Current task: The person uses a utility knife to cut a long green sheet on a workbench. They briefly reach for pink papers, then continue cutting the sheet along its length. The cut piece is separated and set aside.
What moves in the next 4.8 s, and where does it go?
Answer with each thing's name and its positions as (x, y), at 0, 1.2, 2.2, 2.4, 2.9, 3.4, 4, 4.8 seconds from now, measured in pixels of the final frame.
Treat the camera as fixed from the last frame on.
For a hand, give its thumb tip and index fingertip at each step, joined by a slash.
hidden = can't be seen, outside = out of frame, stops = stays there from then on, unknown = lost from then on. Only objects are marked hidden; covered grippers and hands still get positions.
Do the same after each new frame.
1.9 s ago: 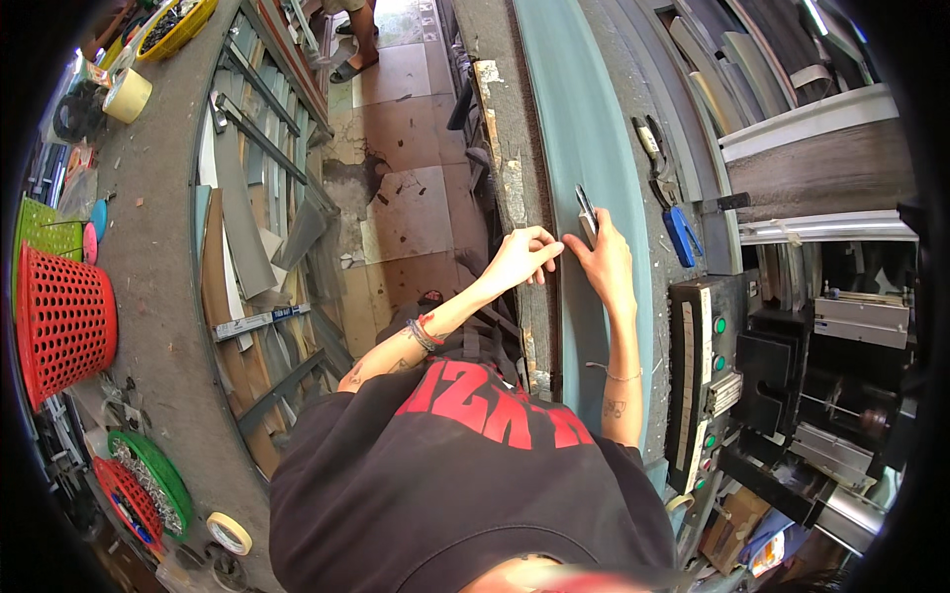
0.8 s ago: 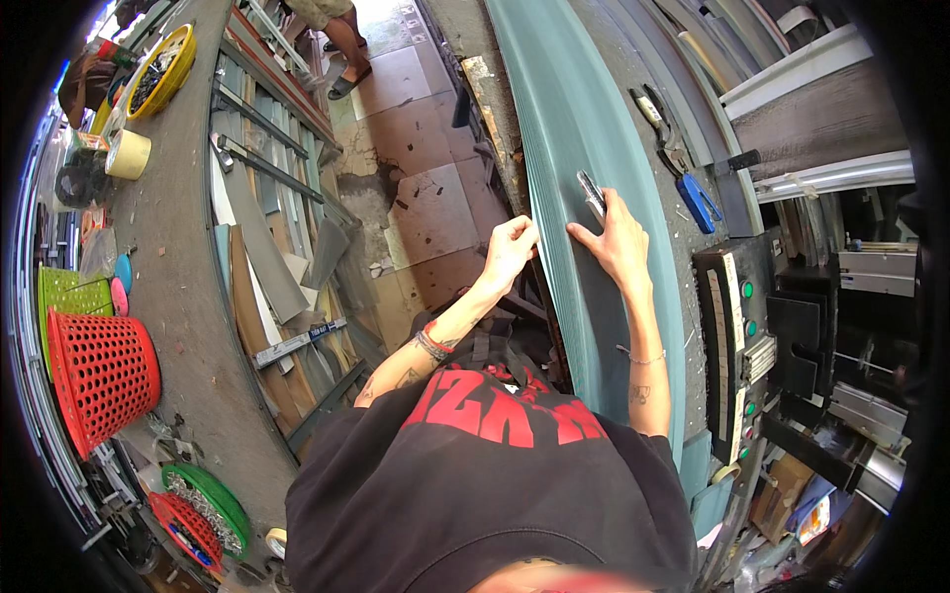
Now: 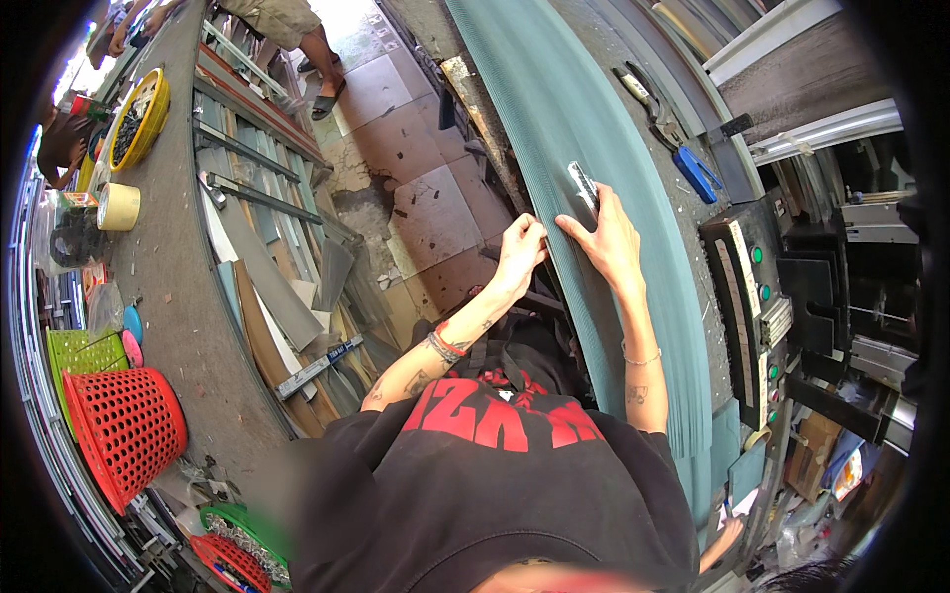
long green pleated sheet: (597, 193) (605, 179) (599, 179) (600, 174) (611, 180) (615, 183) (616, 254) (547, 215)
silver utility knife: (585, 188) (590, 198) (588, 199) (585, 199) (581, 198) (580, 195) (628, 259) (758, 462)
left hand: (540, 222)/(542, 225) (566, 223)/(569, 214) (565, 222)/(567, 212) (567, 222)/(568, 209) (566, 220)/(569, 207) (559, 217)/(565, 206) (540, 196)/(541, 185) (495, 194)/(491, 189)
right hand: (560, 219)/(595, 187) (577, 213)/(594, 194) (571, 214)/(595, 194) (569, 215)/(595, 192) (572, 211)/(593, 190) (569, 211)/(586, 192) (606, 267)/(617, 251) (750, 460)/(758, 459)

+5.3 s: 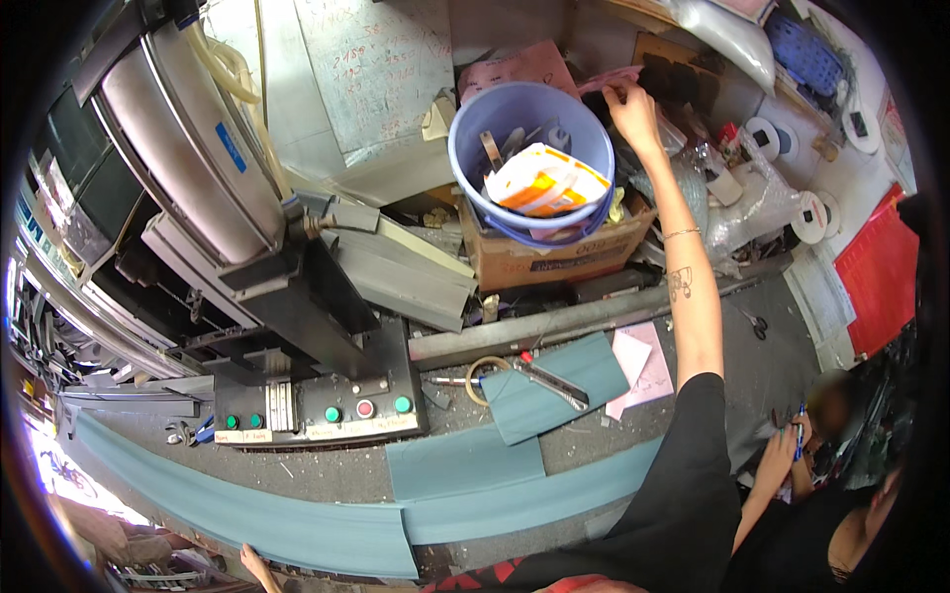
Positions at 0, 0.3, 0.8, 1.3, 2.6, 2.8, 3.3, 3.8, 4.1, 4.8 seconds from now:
long green pleated sheet: (260, 519) (256, 528) (247, 524) (251, 519) (237, 513) (247, 517) stops
flat pink paper pad: (520, 68) (520, 68) (577, 52) (702, 327) (759, 354) stops
stack of pink papers with red writing: (610, 79) (612, 78) (612, 78) (612, 78) (675, 88) (704, 236) (654, 328) (647, 330) (647, 330) (653, 325)
crumpled pink papers with blue writing: hidden hidden hidden hidden hidden hidden hidden (670, 352) (700, 385) (660, 382)
left hand: (237, 537)/(237, 536) (242, 541)/(240, 542) (244, 538)/(241, 539) (246, 522)/(241, 523) (240, 505)/(232, 505) (239, 509)/(231, 508) (234, 529)/(227, 527) stops
right hand: (602, 84)/(606, 80) (552, 94)/(569, 94) (635, 64)/(642, 57) (733, 286)/(735, 286) (724, 124)/(721, 111) (699, 291)/(696, 275) (630, 359)/(637, 342) (689, 359)/(696, 353) (684, 410)/(686, 401) (596, 316)/(626, 298)

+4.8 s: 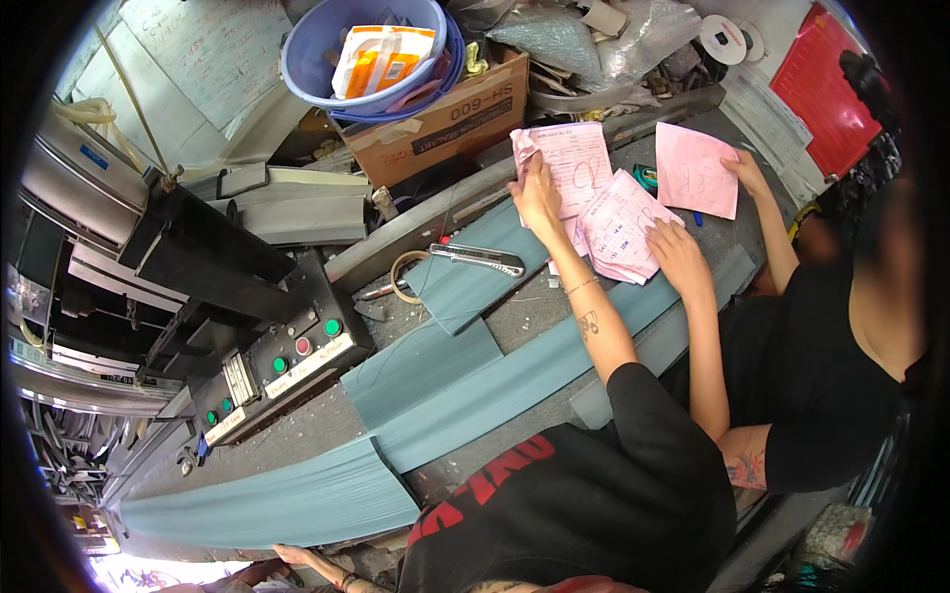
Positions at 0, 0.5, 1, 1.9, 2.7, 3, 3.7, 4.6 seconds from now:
long green pleated sheet: (275, 508) (275, 510) (294, 516) (289, 488) (260, 514) (262, 515) (259, 513) (293, 502)
silver utility knife: (478, 258) (478, 258) (478, 258) (487, 218) (257, 499) (277, 514) (284, 542) (343, 516)
stack of pink papers with red writing: (566, 166) outside hidden hidden hidden hidden hidden hidden
left hand: (273, 537)/(269, 537) (283, 543)/(278, 539) (285, 550)/(287, 544) (286, 524)/(287, 521) (285, 542)/(296, 534) (283, 540)/(295, 535) (287, 542)/(298, 535) (406, 517)/(396, 505)
right hand: (511, 182)/(538, 155) (524, 8)/outside outside (514, 225)/(516, 207) (303, 502)/(294, 485) (321, 513)/(306, 486) (312, 545)/(297, 516) (363, 494)/(369, 506)

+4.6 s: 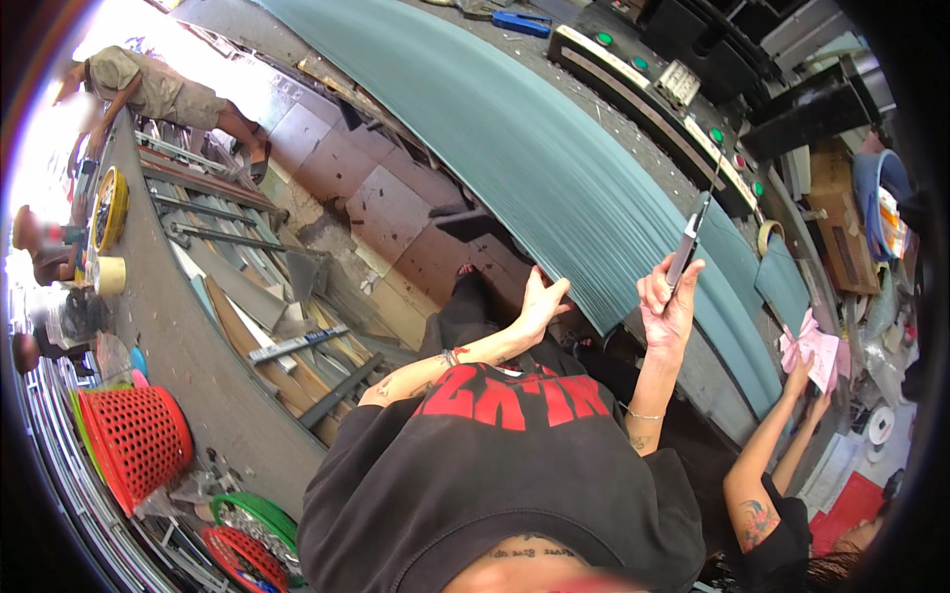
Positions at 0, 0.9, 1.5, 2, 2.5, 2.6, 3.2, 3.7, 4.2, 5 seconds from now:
long green pleated sheet: (505, 141) (535, 162) (535, 162) (535, 164) (542, 157) (540, 157) (540, 155) (548, 167) (548, 148) (550, 163)
silver utility knife: (686, 248) (664, 367) (670, 356) (640, 367) (632, 375) (632, 374) (638, 366) (650, 353) (663, 344) (671, 346)
left hand: (567, 283)/(557, 264) (593, 301)/(592, 299) (588, 300)/(593, 296) (583, 305)/(590, 301) (590, 303)/(588, 305) (591, 304)/(587, 306) (597, 304)/(591, 296) (600, 300)/(607, 250) (612, 294)/(630, 259) (622, 307)/(609, 272)
right hand: (703, 262)/(663, 262) (684, 381)/(656, 378) (657, 367)/(654, 372) (641, 392)/(650, 369) (633, 398)/(636, 377) (632, 396)/(636, 374) (639, 390)/(639, 366) (652, 377)/(653, 356) (665, 367)/(665, 347) (674, 366)/(674, 340)

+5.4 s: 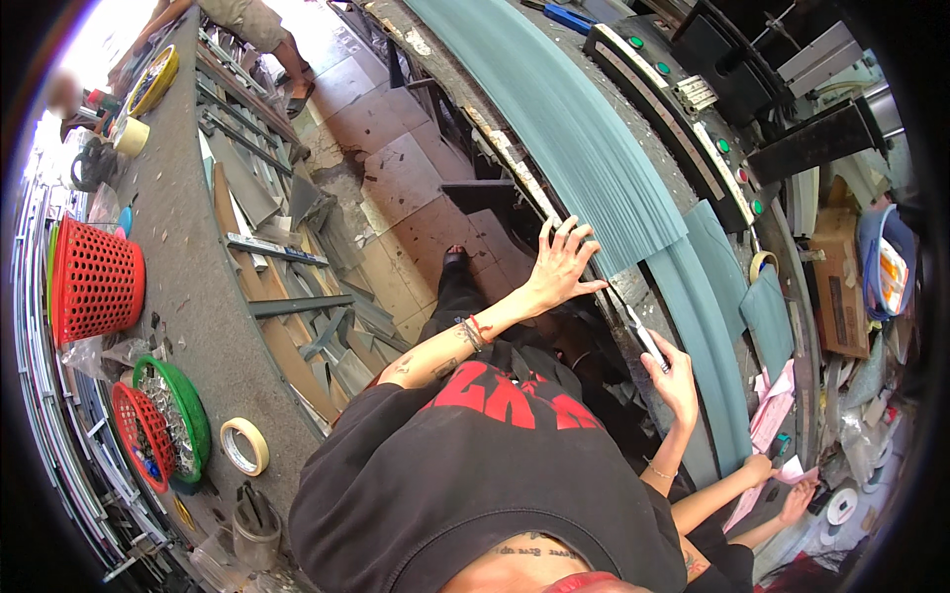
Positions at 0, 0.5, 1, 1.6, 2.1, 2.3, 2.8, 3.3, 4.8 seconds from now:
silver utility knife: (644, 337) (642, 352) (637, 352) (635, 348) (654, 339) (654, 332) (661, 336) (663, 322) (660, 309)
left hand: (602, 284)/(594, 247) (593, 284)/(591, 262) (588, 284)/(592, 264) (589, 287)/(594, 262) (598, 269)/(628, 235) (599, 266)/(628, 234) (613, 264)/(629, 231) (617, 261)/(624, 227) (624, 260)/(617, 271)
right hand: (645, 359)/(649, 333) (640, 373)/(645, 352) (633, 371)/(641, 348) (630, 365)/(636, 341) (649, 354)/(655, 329) (650, 348)/(657, 323) (658, 349)/(664, 324) (664, 342)/(670, 317) (666, 329)/(664, 304)

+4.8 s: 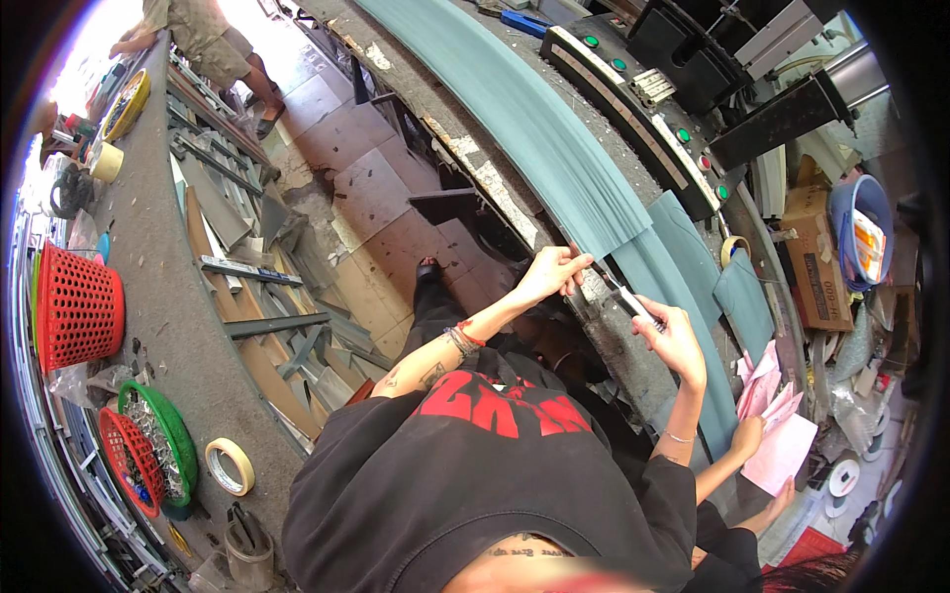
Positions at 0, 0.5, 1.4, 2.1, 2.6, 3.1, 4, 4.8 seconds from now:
long green pleated sheet: (520, 119) (522, 119) (521, 119) (518, 116) (518, 116) (513, 114) (496, 105) (491, 98)
silver utility knife: (631, 301) (635, 304) (605, 272) (577, 235) (582, 241) (559, 201) (554, 199) (550, 194)
left hand: (590, 256)/(585, 268) (588, 259)/(586, 268) (588, 262)/(586, 273) (590, 257)/(585, 274) (583, 256)/(587, 274) (584, 245)/(583, 262) (543, 207)/(547, 222) (532, 190)/(536, 206)
right hand: (638, 320)/(634, 296) (640, 320)/(637, 296) (611, 292)/(613, 264) (582, 248)/(582, 222) (587, 256)/(585, 230) (561, 213)/(559, 190) (557, 209)/(554, 191) (552, 204)/(557, 190)

